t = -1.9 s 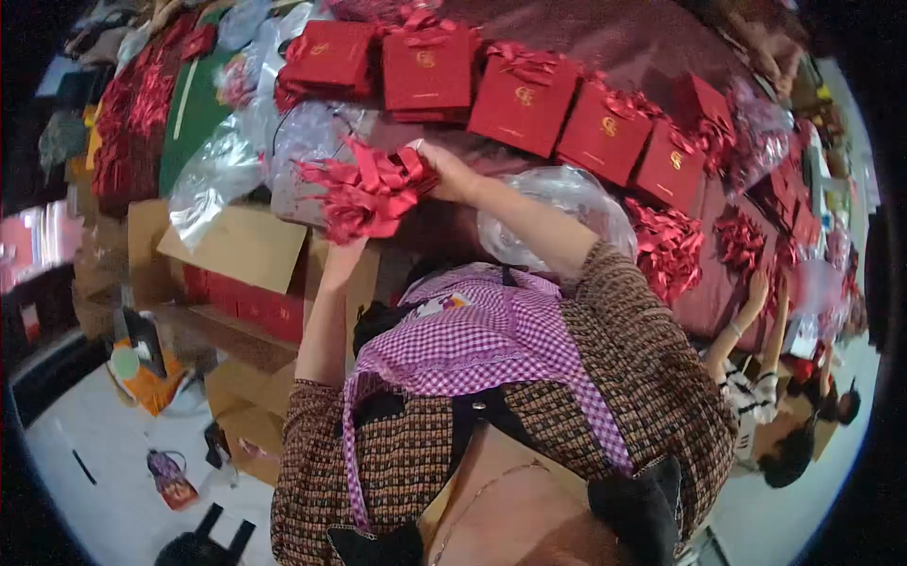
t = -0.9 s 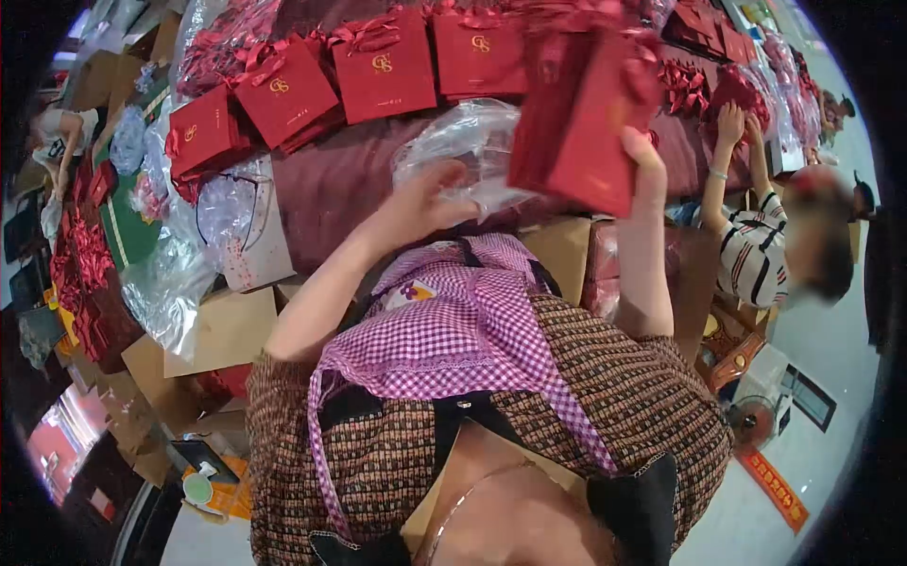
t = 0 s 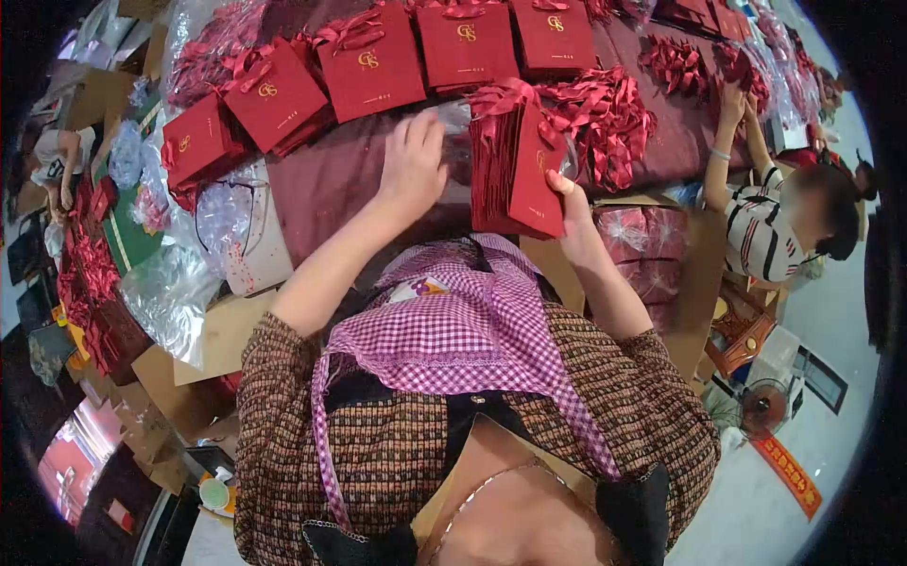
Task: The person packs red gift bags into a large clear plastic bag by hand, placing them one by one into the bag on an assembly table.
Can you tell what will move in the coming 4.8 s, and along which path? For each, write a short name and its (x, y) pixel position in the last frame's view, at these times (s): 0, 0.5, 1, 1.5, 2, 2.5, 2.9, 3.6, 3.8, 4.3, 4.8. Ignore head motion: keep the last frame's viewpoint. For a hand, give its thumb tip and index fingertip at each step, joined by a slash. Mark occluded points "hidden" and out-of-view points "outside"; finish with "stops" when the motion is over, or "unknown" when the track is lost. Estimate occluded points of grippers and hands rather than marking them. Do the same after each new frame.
stack of red gift bags: (517, 163) (617, 133) (490, 167) (490, 166) (489, 179) (489, 178) (494, 165) (492, 153) (488, 155) (480, 161) (473, 163)
large clear plastic bag: (453, 141) (499, 176) (555, 158) (547, 145) (526, 146) (496, 128) (495, 121) (496, 140) (487, 144) (475, 158) (467, 162)
left hand: (440, 161)/(446, 130) (458, 140)/(455, 139) (422, 126)/(427, 121) (435, 133)/(436, 136) (450, 101)/(447, 108) (455, 107)/(451, 104) (454, 103)/(441, 81) (447, 197)/(447, 196) (432, 201)/(432, 194) (440, 208)/(438, 208) (432, 199)/(432, 198)
right hand: (550, 171)/(523, 164) (619, 174)/(594, 133) (518, 166)/(514, 139) (512, 163)/(510, 141) (504, 181)/(504, 154) (505, 176)/(506, 128) (509, 158)/(509, 129) (513, 138)/(508, 135) (508, 139)/(502, 136) (505, 143)/(495, 137) (493, 147)/(483, 141)

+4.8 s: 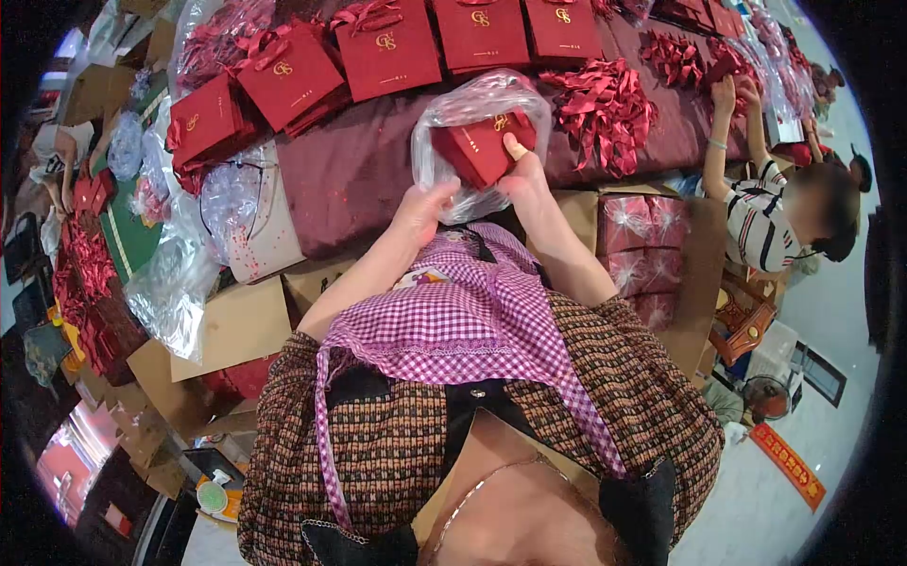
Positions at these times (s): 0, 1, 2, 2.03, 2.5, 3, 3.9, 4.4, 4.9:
large clear plastic bag: (480, 144) (451, 143) (466, 139) (468, 139) (464, 140) (469, 139) stops
left hand: (446, 180)/(446, 179) (447, 183)/(441, 164) (480, 172)/(483, 124) (480, 171)/(483, 124) (483, 173)/(482, 129) (473, 169)/(485, 125) (482, 164)/(479, 120) stops
right hand: (505, 131)/(494, 127) (482, 148)/(481, 136) (498, 157)/(500, 134) (499, 154)/(500, 129) (487, 139)/(473, 112) (488, 167)/(478, 154) (579, 71)/(568, 53) (565, 24)/(568, 31) (561, 22)/(561, 25)

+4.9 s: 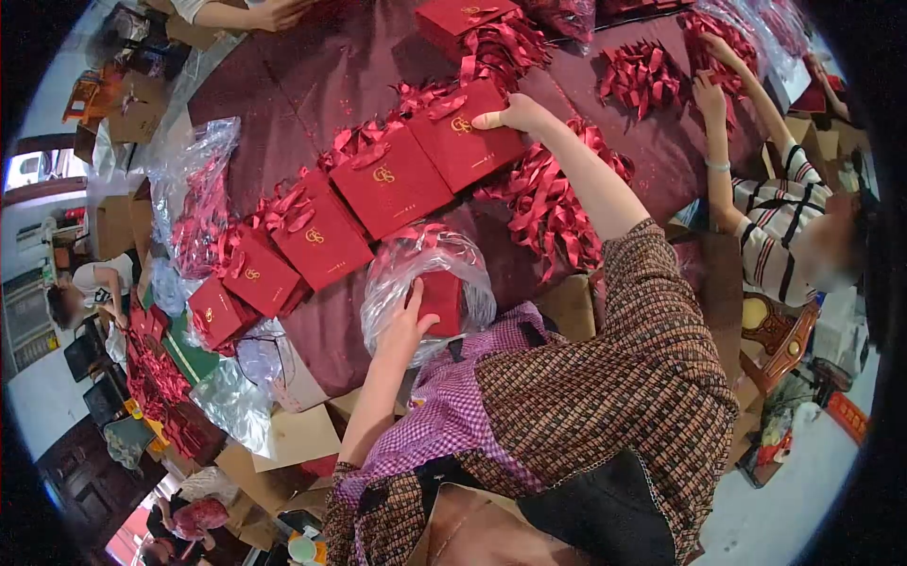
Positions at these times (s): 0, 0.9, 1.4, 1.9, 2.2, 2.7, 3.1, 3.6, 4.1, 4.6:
stack of red gift bags: (466, 134) (483, 121) (514, 70) (534, 182) (566, 179) (489, 127) (536, 85) (472, 123) (476, 108) (479, 309)
right hand: (475, 124)/(485, 115) (492, 129)/(499, 89) (540, 66)/(527, 63) (580, 162)/(557, 158) (604, 163)/(604, 136) (497, 130)/(531, 108) (568, 77)/(574, 82) (489, 118)/(499, 91) (508, 98)/(515, 66) (554, 261)/(517, 176)

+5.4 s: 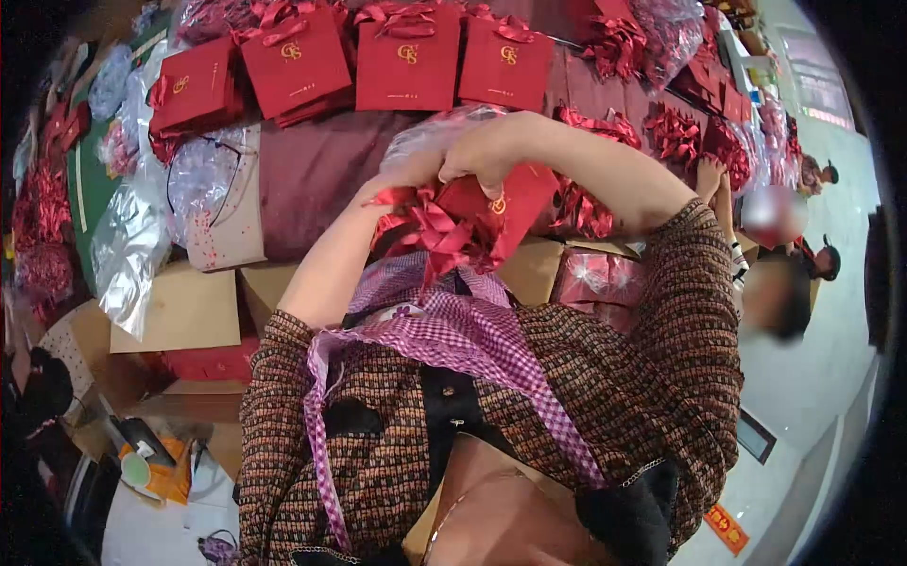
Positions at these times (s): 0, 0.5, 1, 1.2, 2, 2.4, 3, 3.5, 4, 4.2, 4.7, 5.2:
stack of red gift bags: (485, 209) (488, 188) (482, 183) (482, 169) (472, 187) (478, 184) (484, 183) (488, 184) (493, 183) (491, 181) (469, 177) (454, 176)
large clear plastic bag: (432, 141) (432, 141) (432, 141) (432, 141) (470, 163) (497, 155) (497, 155) (512, 157) (522, 157) (521, 155) (501, 145) (462, 149)
left hand: (462, 169)/(467, 144) (453, 167)/(449, 132) (453, 173)/(428, 134) (447, 172)/(427, 152) (444, 177)/(429, 156) (450, 181)/(436, 161) (449, 181)/(438, 159) (454, 133)/(486, 118) (494, 105)/(488, 104) (505, 100)/(497, 98) (465, 126)/(464, 109) (403, 143)/(401, 144)
right hand: (498, 195)/(453, 188) (485, 176)/(455, 167) (475, 166)/(433, 148) (506, 113)/(493, 92) (522, 165)/(509, 167) (495, 180)/(499, 151) (474, 196)/(483, 162) (474, 194)/(482, 163) (471, 204)/(480, 170) (469, 200)/(478, 166) (464, 177)/(472, 149) (464, 171)/(470, 145)

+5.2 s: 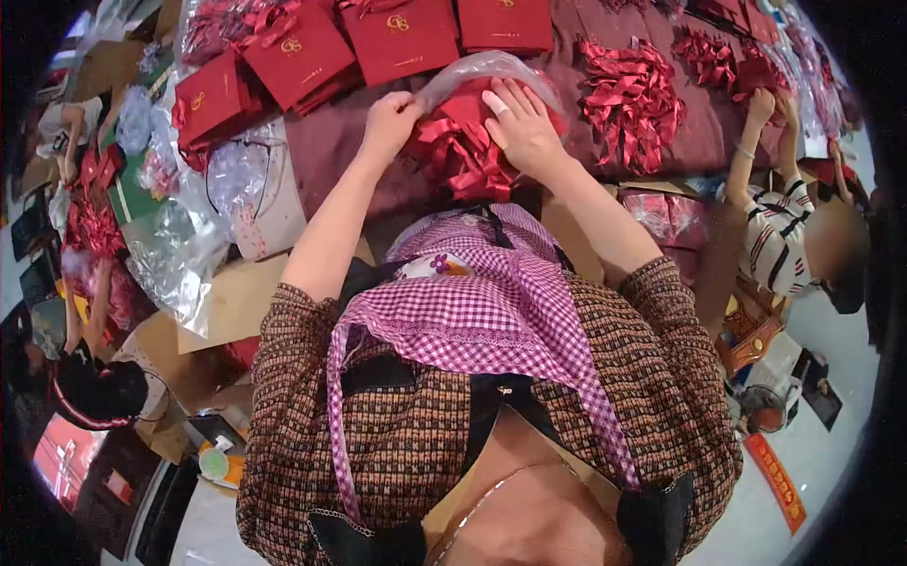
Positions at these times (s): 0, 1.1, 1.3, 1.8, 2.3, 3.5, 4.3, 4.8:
stack of red gift bags: (479, 130) (489, 124) (484, 119) (497, 124) (490, 138) (495, 158) stops
large clear plastic bag: (485, 99) (496, 130) (486, 123) (460, 107) (472, 124) (474, 143) stops
left hand: (418, 106)/(418, 106) (438, 136)/(442, 151) (415, 110)/(419, 119) (493, 124)/(496, 103) (480, 152)/(475, 106) (484, 186)/(459, 128) stops
right hand: (489, 123)/(490, 93) (499, 109)/(501, 87) (498, 108)/(501, 89) (485, 115)/(492, 88) (506, 122)/(498, 95) (510, 172)/(502, 124) (522, 15)/(525, 7) (518, 7)/outside

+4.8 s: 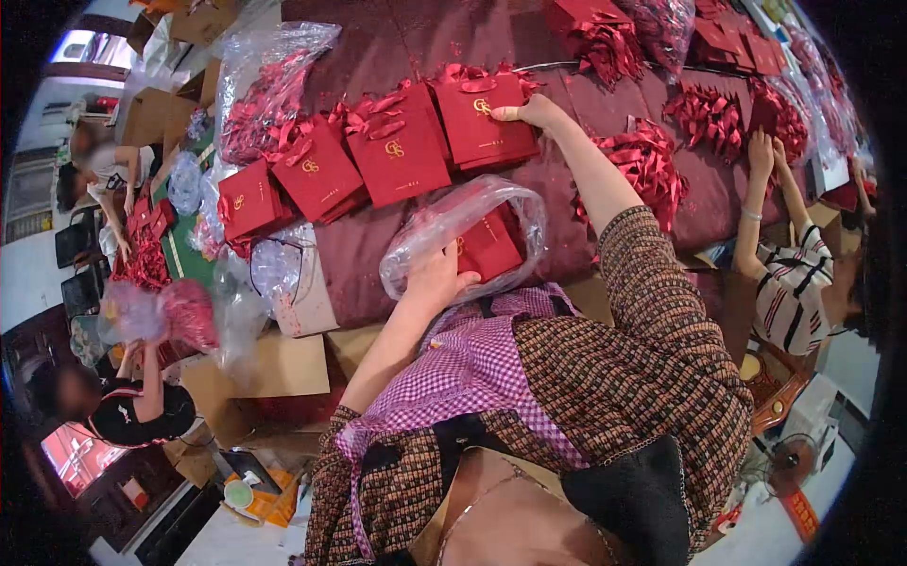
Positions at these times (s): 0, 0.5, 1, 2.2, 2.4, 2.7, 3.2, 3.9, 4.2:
stack of red gift bags: (482, 248) (480, 244) (479, 249) (473, 256) (476, 256) (477, 255) (479, 248) (477, 250) (475, 226)
stack of red gift bags: (486, 119) (485, 118) (531, 104) (547, 95) (538, 101) (570, 99) (567, 136) (605, 317) (494, 311)
large clear plastic bag: (465, 238) (465, 238) (465, 238) (465, 238) (465, 238) (465, 238) (465, 238) (453, 249) (443, 237)
left hand: (477, 278)/(453, 226) (473, 276)/(445, 228) (471, 278)/(443, 226) (462, 286)/(437, 229) (461, 286)/(438, 230) (461, 286)/(439, 232) (468, 283)/(440, 229) (472, 280)/(443, 221) (460, 251)/(448, 217)
right hand: (493, 114)/(499, 105) (494, 110)/(494, 103) (544, 115)/(559, 83) (551, 131)/(554, 132) (546, 131)/(552, 128) (585, 106)/(577, 103) (600, 146)/(581, 140) (636, 329)/(624, 298) (535, 311)/(525, 294)

